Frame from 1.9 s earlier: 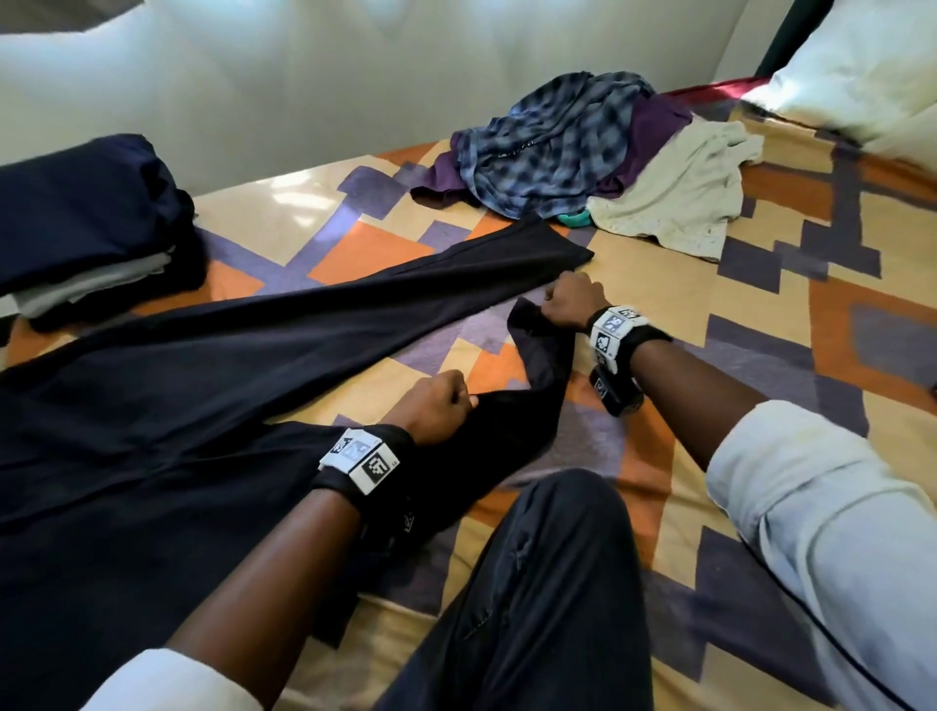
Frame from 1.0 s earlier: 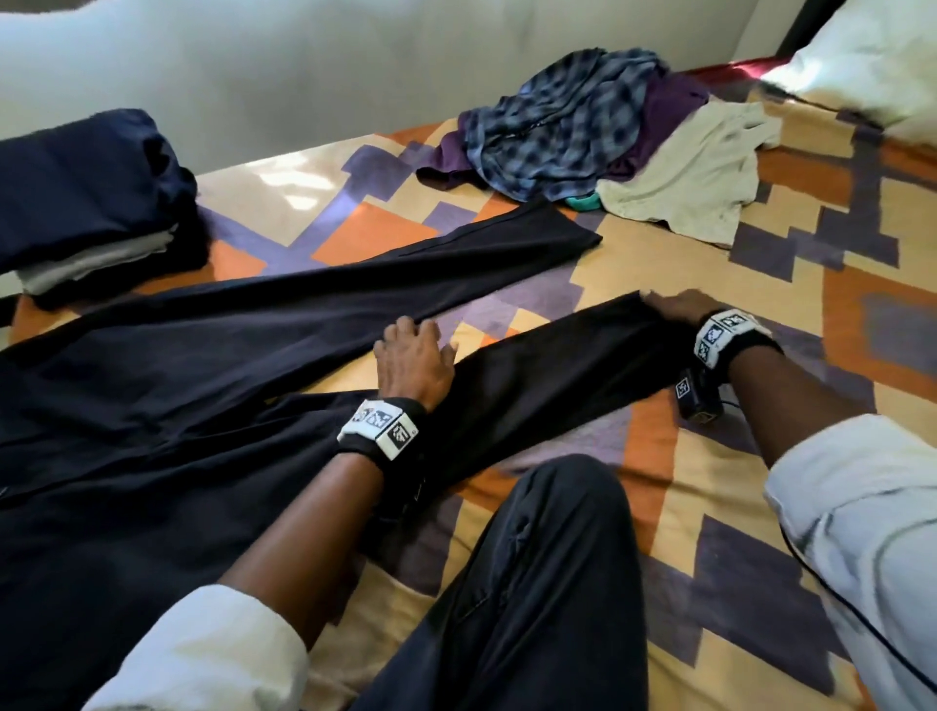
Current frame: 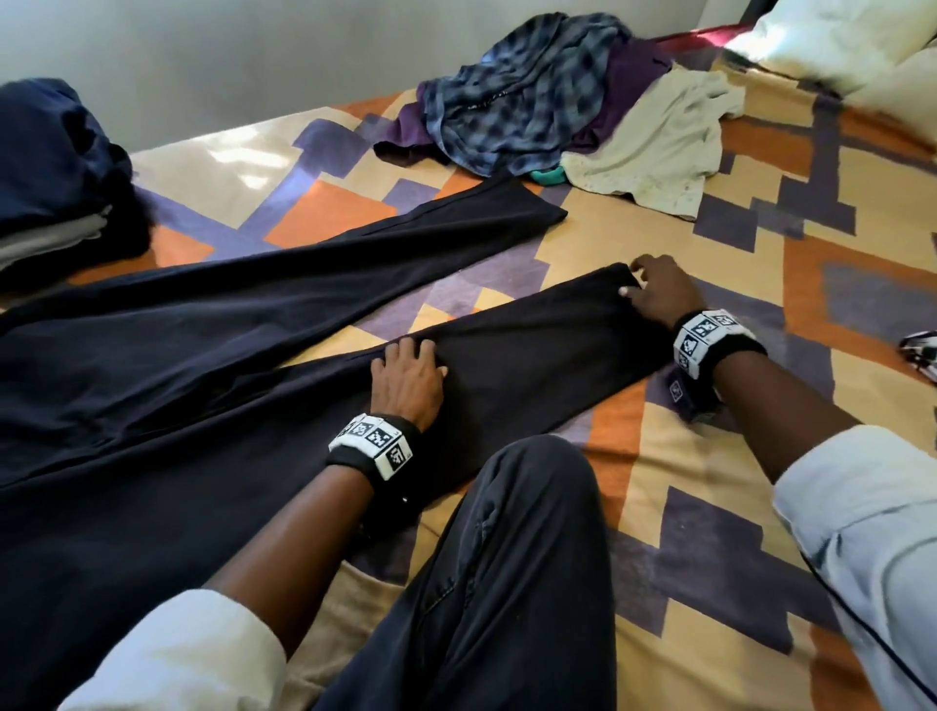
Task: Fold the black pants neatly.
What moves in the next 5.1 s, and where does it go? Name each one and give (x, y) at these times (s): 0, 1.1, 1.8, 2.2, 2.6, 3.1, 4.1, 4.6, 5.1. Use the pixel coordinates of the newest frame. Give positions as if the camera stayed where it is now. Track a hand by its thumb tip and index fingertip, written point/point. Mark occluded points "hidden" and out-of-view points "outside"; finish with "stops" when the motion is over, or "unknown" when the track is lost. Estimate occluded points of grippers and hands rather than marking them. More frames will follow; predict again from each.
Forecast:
black pants: (271, 374) (286, 395) (276, 388) (286, 387) (297, 383) (258, 388) (261, 392) (265, 389) (257, 388)
left hand: (444, 366)/(427, 348) (236, 420)/(225, 400) (270, 439)/(255, 386) (238, 431)/(216, 400) (265, 396)/(265, 392) (365, 354)/(366, 347) (367, 345)/(358, 333) (379, 350)/(378, 304) (385, 369)/(387, 312)
right hand: (624, 287)/(638, 269) (291, 368)/(281, 375) (337, 317)/(329, 320) (356, 326)/(375, 334) (440, 287)/(455, 289) (531, 199)/(554, 194) (517, 211)/(521, 211) (561, 216)/(577, 226) (551, 217)/(573, 194)

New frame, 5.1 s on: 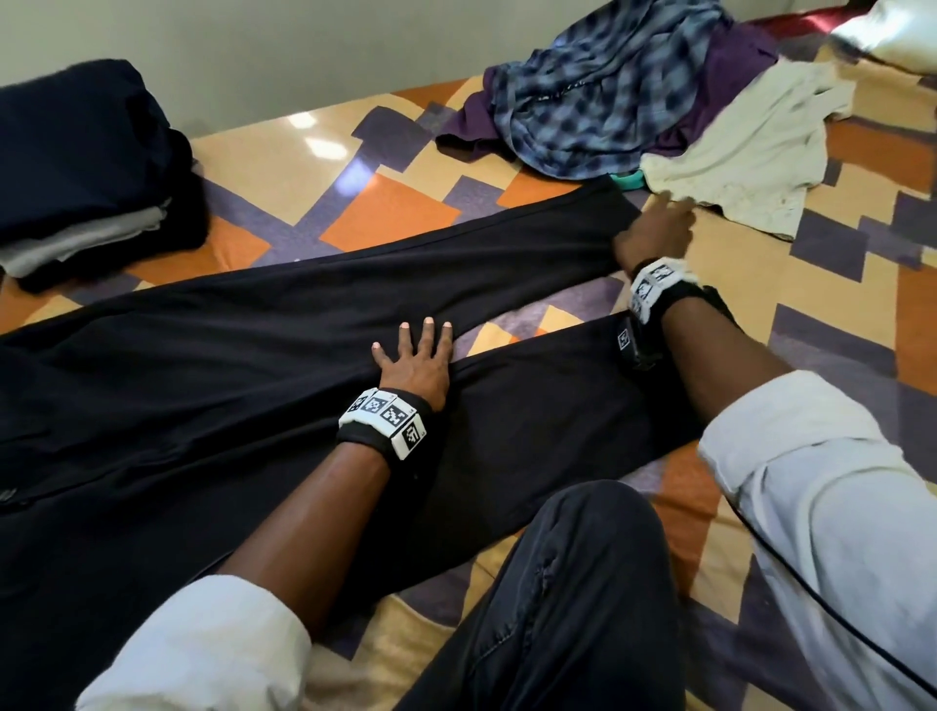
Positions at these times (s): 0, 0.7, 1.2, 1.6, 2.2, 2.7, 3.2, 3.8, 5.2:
black pants: (307, 396) (330, 410) (330, 410) (330, 410) (330, 410) (325, 418) (293, 349) (337, 330) (288, 319)
left hand: (439, 387)/(445, 326) (142, 514)/(121, 472) (127, 580)/(87, 501) outside/(120, 621) (92, 708)/(81, 626) (46, 696)/(60, 638) outside (9, 354)/(25, 356) (446, 363)/(443, 288)
right hand: (631, 232)/(659, 206) (287, 460)/(271, 424) (287, 510)/(284, 469) (264, 651)/(255, 615) (286, 631)/(291, 592) (310, 624)/(314, 598) (317, 337)/(295, 334) (318, 249)/(292, 263) (590, 366)/(585, 299)

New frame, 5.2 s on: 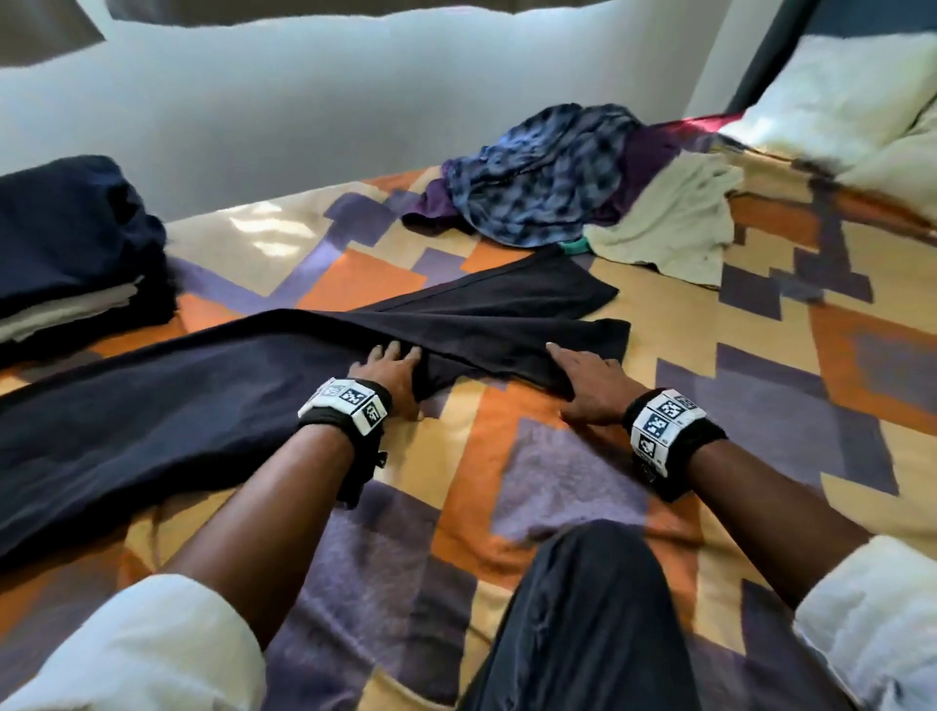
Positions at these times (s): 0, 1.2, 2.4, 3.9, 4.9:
black pants: (256, 388) (307, 375) (312, 371) (315, 383) (301, 414)
left hand: (422, 418)/(414, 346) (460, 358)/(433, 305) (462, 348)/(466, 351) outside outside
right hand: (561, 410)/(549, 347) (567, 239)/(587, 255) (619, 267)/(630, 265) (253, 468)/(340, 425) (224, 539)/(250, 537)

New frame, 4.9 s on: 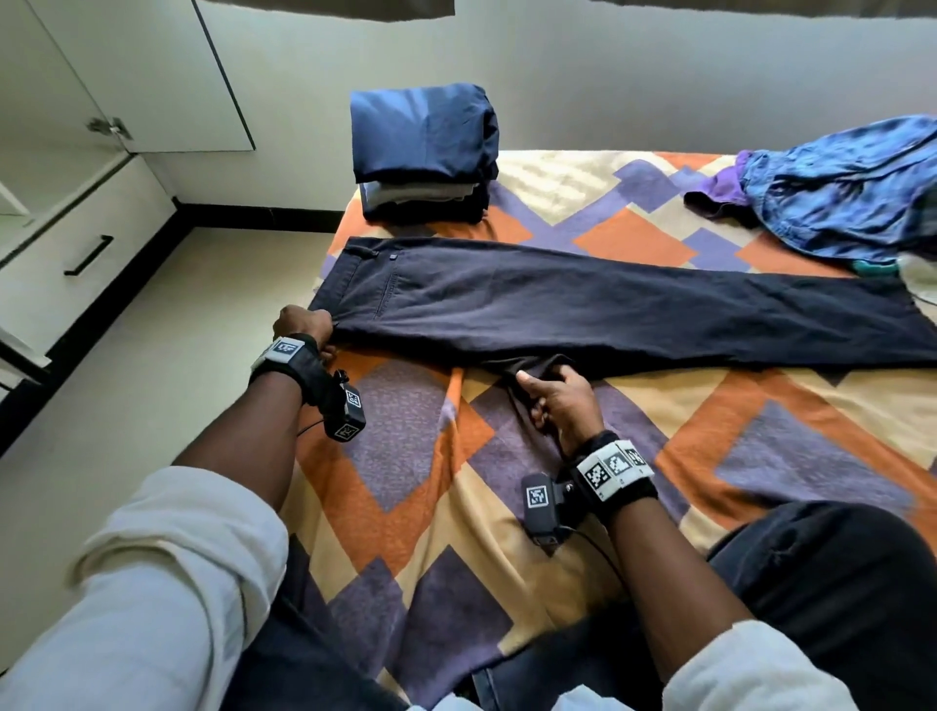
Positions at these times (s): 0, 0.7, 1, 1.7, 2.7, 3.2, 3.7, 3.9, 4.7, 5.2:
black pants: (608, 311) (597, 318) (593, 321) (590, 319) (590, 319) (590, 319) (606, 302) (601, 290) (535, 309) (491, 315)
left hand: (317, 325)/(319, 335) (331, 319)/(319, 340) (310, 324)/(296, 331) (411, 321)/(372, 314) (612, 346)/(592, 294) (726, 372)/(692, 305) (724, 370)/(692, 298) (730, 362)/(687, 303) (400, 246)/(402, 228) (349, 291)/(347, 295)
right hand: (518, 376)/(537, 383) (500, 395)/(504, 387) (509, 412)/(501, 403) (514, 350)/(554, 330) (657, 337)/(675, 310) (846, 327)/(868, 317) (900, 323)/(920, 321) (923, 277)/outside (389, 263)/(404, 274) (480, 340)/(504, 309)

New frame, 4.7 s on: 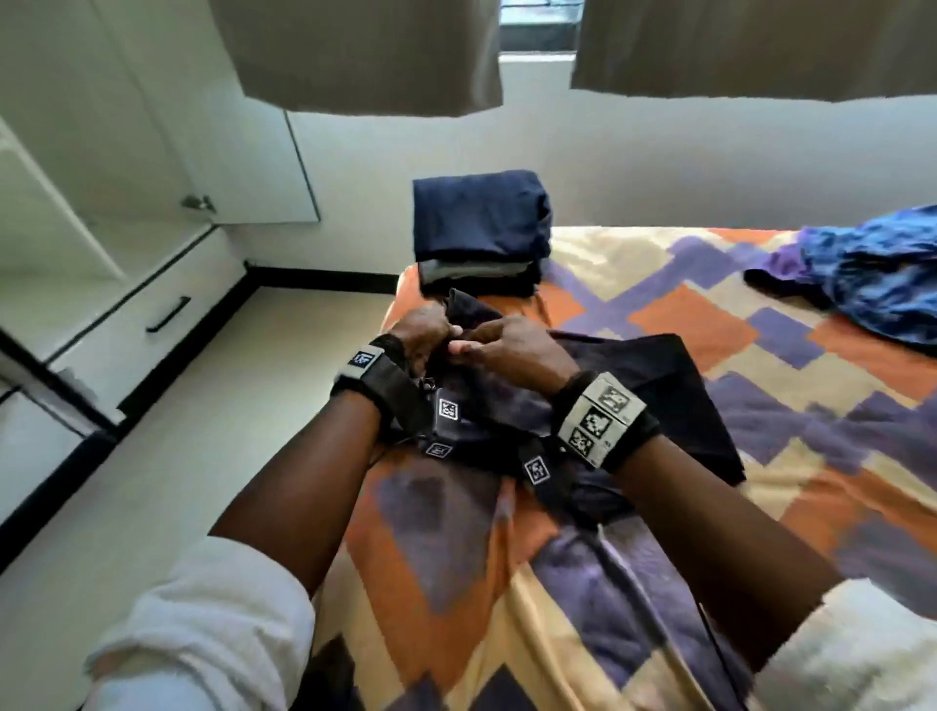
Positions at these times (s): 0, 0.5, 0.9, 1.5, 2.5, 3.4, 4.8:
black pants: (600, 403) (548, 397) (551, 401) (552, 412) (534, 409) stops
left hand: (461, 330)/(465, 314) (406, 366)/(404, 369) (431, 366)/(417, 347) (543, 353)/(540, 355) (659, 342)/(647, 340) (554, 380)/(534, 364) (543, 381)/(521, 370)
right hand: (454, 352)/(466, 361) (536, 424)/(561, 390) (546, 436)/(577, 398) (681, 475)/(674, 471) (721, 485)/(726, 491) (632, 479)/(651, 478) (577, 424)/(608, 390)

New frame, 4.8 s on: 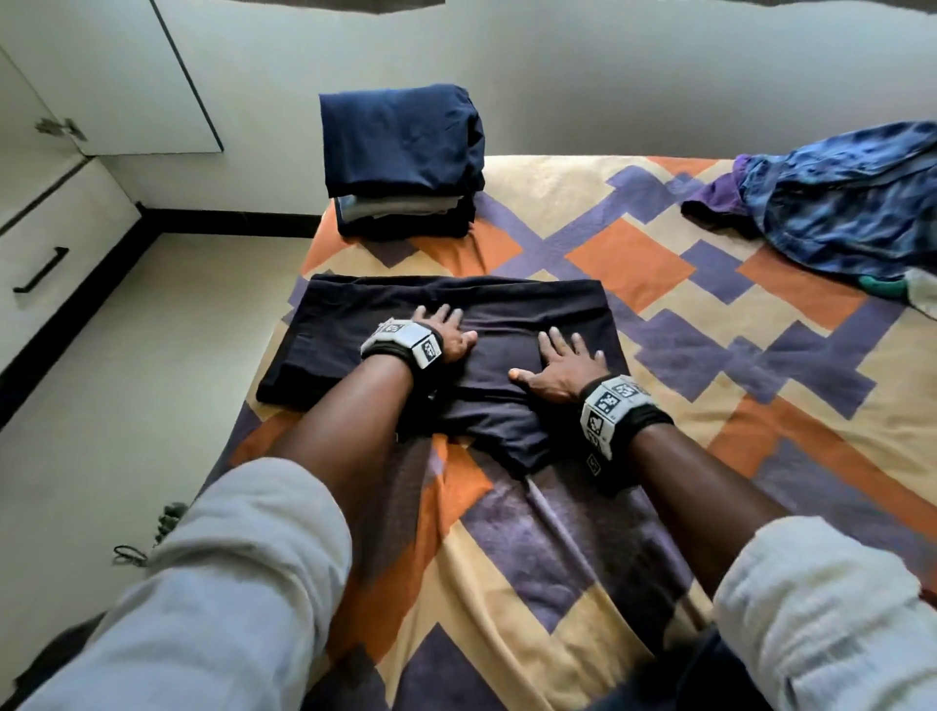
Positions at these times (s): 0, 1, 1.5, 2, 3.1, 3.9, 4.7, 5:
black pants: (461, 359) (461, 354) (458, 347) (540, 362) (499, 342) (482, 363) (478, 375) (479, 384)
left hand: (476, 329)/(454, 318) (480, 344)/(449, 311) (551, 400)/(533, 355) (665, 419)/(633, 375) (450, 326)/(448, 262) (408, 358)/(415, 327) (447, 308)/(432, 287) (470, 317)/(456, 297)
right hand: (511, 372)/(542, 335) (597, 361)/(616, 369) (590, 368)/(596, 375) (719, 371)/(712, 363) (432, 332)/(453, 369) (459, 431)/(470, 388) (543, 390)/(579, 375) (521, 432)/(547, 439)

